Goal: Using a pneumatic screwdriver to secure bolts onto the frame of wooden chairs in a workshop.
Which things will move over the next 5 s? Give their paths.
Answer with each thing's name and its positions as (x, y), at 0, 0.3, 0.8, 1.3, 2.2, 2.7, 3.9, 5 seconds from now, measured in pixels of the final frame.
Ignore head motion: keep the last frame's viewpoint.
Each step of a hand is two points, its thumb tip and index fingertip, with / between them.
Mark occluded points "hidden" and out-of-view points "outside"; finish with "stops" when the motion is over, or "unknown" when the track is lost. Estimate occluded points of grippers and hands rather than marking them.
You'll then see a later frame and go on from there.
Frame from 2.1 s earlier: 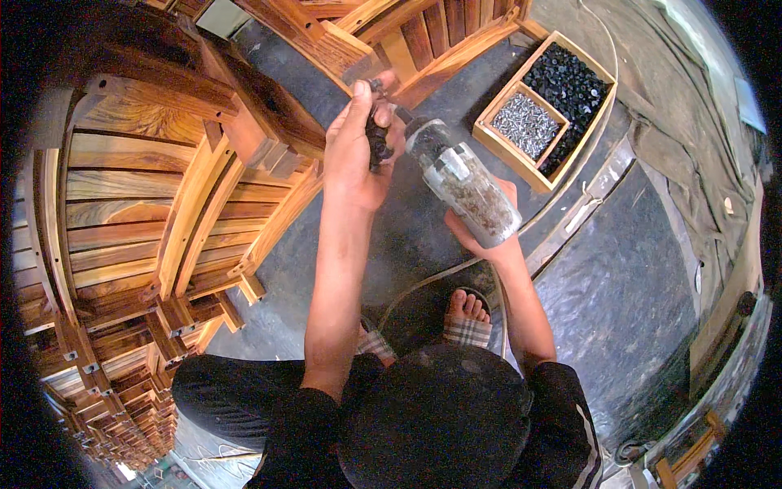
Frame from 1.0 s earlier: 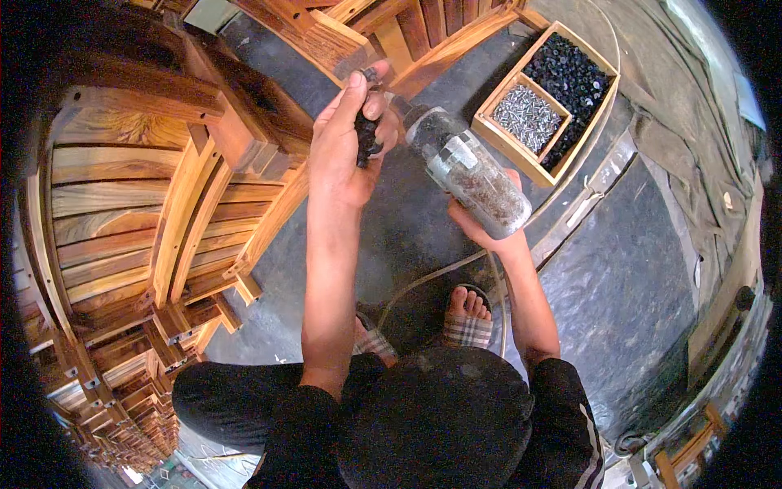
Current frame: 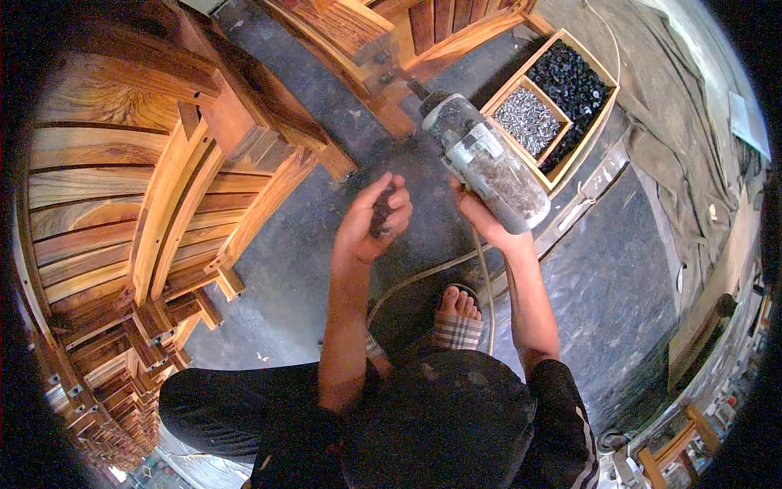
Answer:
silver pneumatic screwdriver: (485, 161) (477, 156) (479, 152) (448, 242) (409, 245) (398, 243) (415, 242) (399, 252)
handful of black plastic feet: (381, 213) (376, 213) (361, 217) (321, 211) (294, 232) (293, 240) (303, 227) (303, 226)
beige air hose: (428, 270) (424, 274) (420, 279) (392, 297) (373, 310) stops
black plastic foot: (390, 71) (379, 56) stops
left hand: (382, 176)/(397, 180) (378, 176)/(396, 178) (366, 174)/(387, 170) (299, 155)/(329, 155) (267, 178)/(297, 184) (261, 188)/(297, 172) (293, 187)/(310, 175) (277, 183)/(310, 173)
right hand: (456, 205)/(455, 179) (452, 202)/(453, 179) (452, 197)/(452, 175) (436, 263)/(433, 238) (407, 273)/(404, 255) (394, 271)/(392, 250) (409, 264)/(403, 246) (399, 276)/(397, 251)

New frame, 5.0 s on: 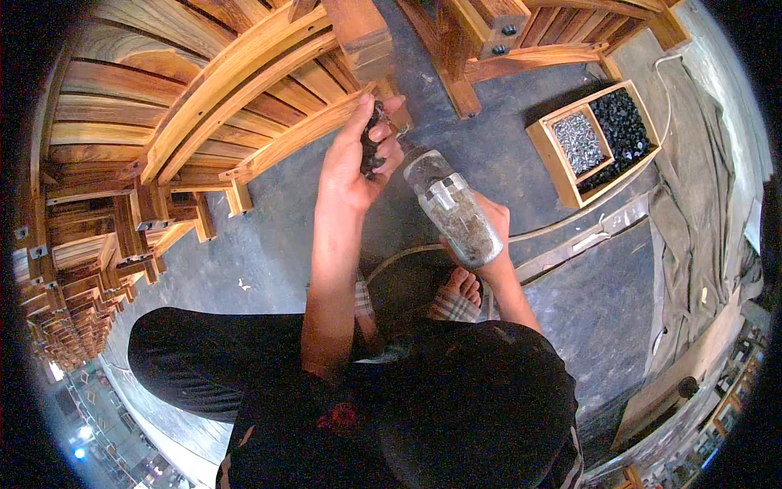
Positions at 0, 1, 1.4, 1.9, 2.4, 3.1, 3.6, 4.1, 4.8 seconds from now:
silver pneumatic screwdriver: (450, 205) (425, 189) (426, 189) (426, 185) (430, 184) (427, 184) (422, 179) (424, 176) (422, 172)
handful of black plastic feet: (370, 147) (370, 130) (362, 130) (364, 128) (361, 166) (378, 187) (381, 191) (387, 193) (367, 175)
black plastic foot: (378, 108) (379, 84) (376, 80) (380, 81) (379, 78) (385, 79) (377, 77) stops
left hand: (365, 96)/(396, 101) (372, 73)/(400, 82) (367, 77)/(400, 78) (370, 77)/(400, 82) (360, 137)/(378, 133) (380, 166)/(388, 165) (388, 166)/(394, 171) (395, 164)/(402, 171) (369, 140)/(382, 147)
right hand: (441, 228)/(449, 204) (426, 199)/(433, 186) (425, 198)/(435, 187) (423, 197)/(434, 185) (423, 194)/(431, 184) (420, 195)/(428, 185) (414, 189)/(425, 180) (414, 188)/(426, 178) (412, 188)/(420, 172)

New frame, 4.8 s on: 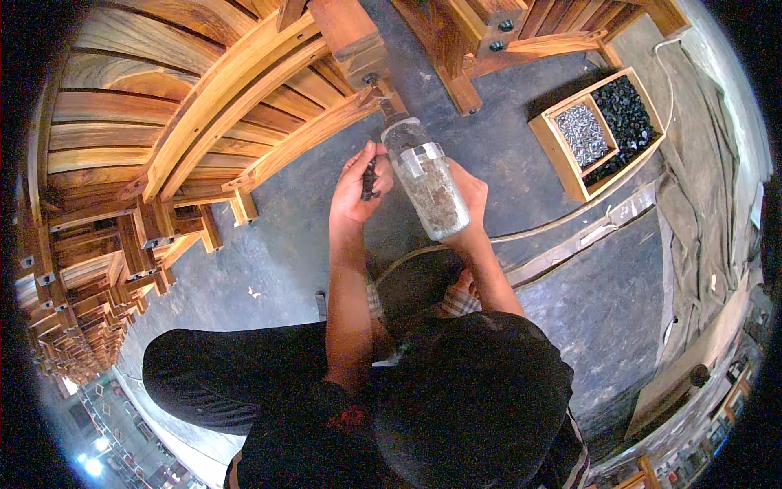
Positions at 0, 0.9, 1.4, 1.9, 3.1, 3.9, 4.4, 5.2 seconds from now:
silver pneumatic screwdriver: (424, 176) (463, 212) (463, 209) (467, 210) (458, 217) (441, 200) (437, 190) (429, 185)
handful of black plastic feet: (369, 180) (348, 156) (364, 156) (359, 156) (360, 158) (352, 133) stops
black plastic foot: hidden hidden hidden hidden hidden (368, 101) (369, 89) (365, 65)
left hand: (369, 145)/(383, 150) (370, 90)/(389, 121) (368, 95)/(412, 103) (354, 115)/(381, 114) (359, 99)/(401, 118) (366, 65)/(411, 94) (360, 59)/(411, 79) (376, 64)/(410, 61)
right hand: (415, 193)/(422, 177) (447, 230)/(458, 209) (448, 229)/(457, 208) (451, 229)/(461, 208) (443, 238)/(454, 214) (440, 208)/(447, 192) (434, 198)/(442, 187) (428, 188)/(439, 177)

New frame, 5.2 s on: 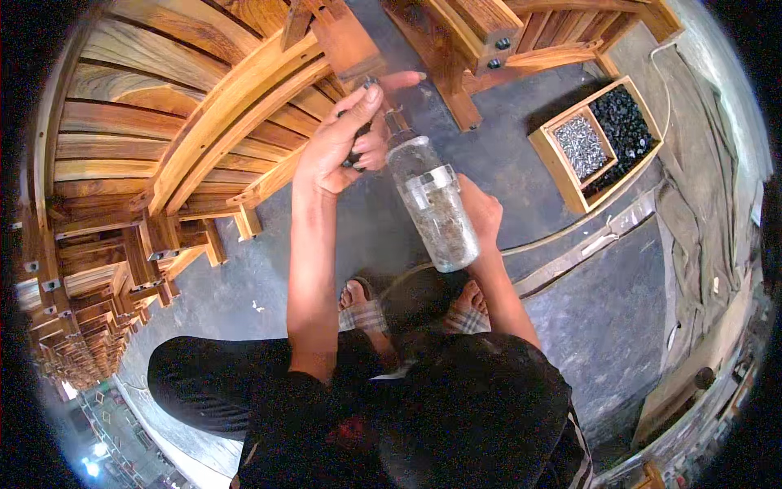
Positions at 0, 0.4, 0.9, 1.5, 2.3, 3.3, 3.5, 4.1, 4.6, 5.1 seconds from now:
silver pneumatic screwdriver: (433, 202) (437, 203) (433, 200) (438, 194) (431, 190) (513, 235) (539, 232) (551, 233) (597, 247) (619, 249)
handful of black plastic feet: (356, 147) (367, 194) (384, 212) (391, 213) (391, 218) (409, 177) (424, 159) (455, 167) (467, 187) hidden
beige air hose: (413, 269) (414, 265) (410, 265) (411, 267) (412, 269) (436, 279) (447, 274) (456, 272) (484, 260) (490, 245)
left hand: (380, 85)/(413, 80) (375, 144)/(395, 157) (395, 186)/(404, 188) (393, 186)/(404, 190) (399, 193)/(407, 202) (415, 127)/(435, 131) (443, 100)/(464, 111) (488, 106)/(499, 133) (471, 157)/(482, 165) (528, 153)/(512, 155)
right hand: (431, 205)/(442, 195) (433, 210)/(443, 193) (432, 208)/(443, 198) (432, 204)/(442, 194) (427, 202)/(438, 189) (490, 254)/(501, 231) (511, 253)/(519, 231) (514, 271)/(519, 243) (547, 257)/(558, 239) (574, 262)/(584, 241)

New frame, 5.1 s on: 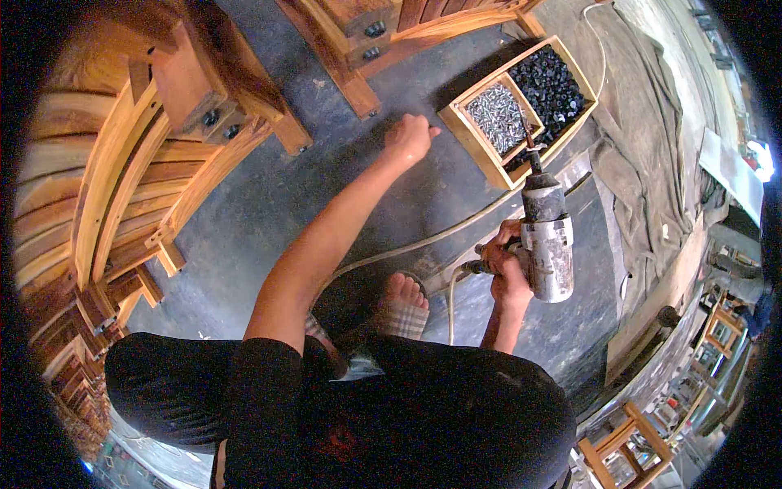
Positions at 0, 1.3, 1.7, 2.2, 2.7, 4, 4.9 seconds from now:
silver pneumatic screwdriver: (546, 235) (467, 251) (520, 245) (718, 191) (739, 116) hidden hidden
handful of black plastic feet: hidden (372, 168) (344, 135) hidden hidden (388, 167) (383, 183)
beige air hose: (397, 251) (374, 275) (363, 334) (290, 428) (292, 413) (328, 370) (323, 385)
black plastic foot: (433, 128) (401, 141) (401, 63) hidden hidden hidden hidden
left hand: (435, 128)/(418, 133) (388, 134)/(412, 147) (375, 42)/(428, 70) unknown
right hand: (495, 255)/(504, 230) (435, 278)/(437, 260) (464, 293)/(476, 259) (608, 263)/(649, 213) (620, 200)/(661, 99) (712, 279)/(760, 188) unknown

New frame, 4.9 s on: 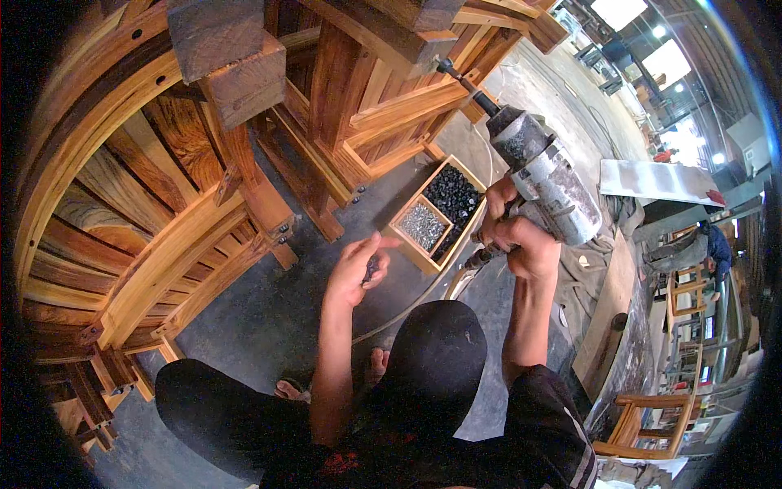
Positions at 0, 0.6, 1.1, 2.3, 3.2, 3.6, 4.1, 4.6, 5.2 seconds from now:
silver pneumatic screwdriver: (544, 175) (548, 170) (542, 167) (517, 160) (471, 215) (466, 214) (474, 232) (468, 239) (444, 246)
handful of black plastic feet: (370, 268) (364, 258) (362, 248) (355, 231) (354, 149) (359, 189) (344, 251) (322, 196) (318, 195)
beige air hose: (381, 328) (379, 330) (379, 343) (381, 368) (367, 390) (358, 388) (364, 375) (352, 382) (352, 389)
left hand: (375, 235)/(395, 245) (359, 228)/(377, 233) (357, 221)/(372, 221) (347, 176)/(372, 182) (373, 63)/(400, 98) (352, 126)/(387, 135) (336, 218)/(354, 223) (311, 158)/(343, 162) (311, 130)/(345, 153)
right hand: (500, 233)/(504, 195) (508, 232)/(510, 192) (504, 227)/(508, 188) (485, 218)/(482, 188) (445, 264)/(443, 239) (432, 255)/(429, 234) (441, 269)/(439, 253) (431, 273)/(429, 256) (424, 284)/(426, 268)

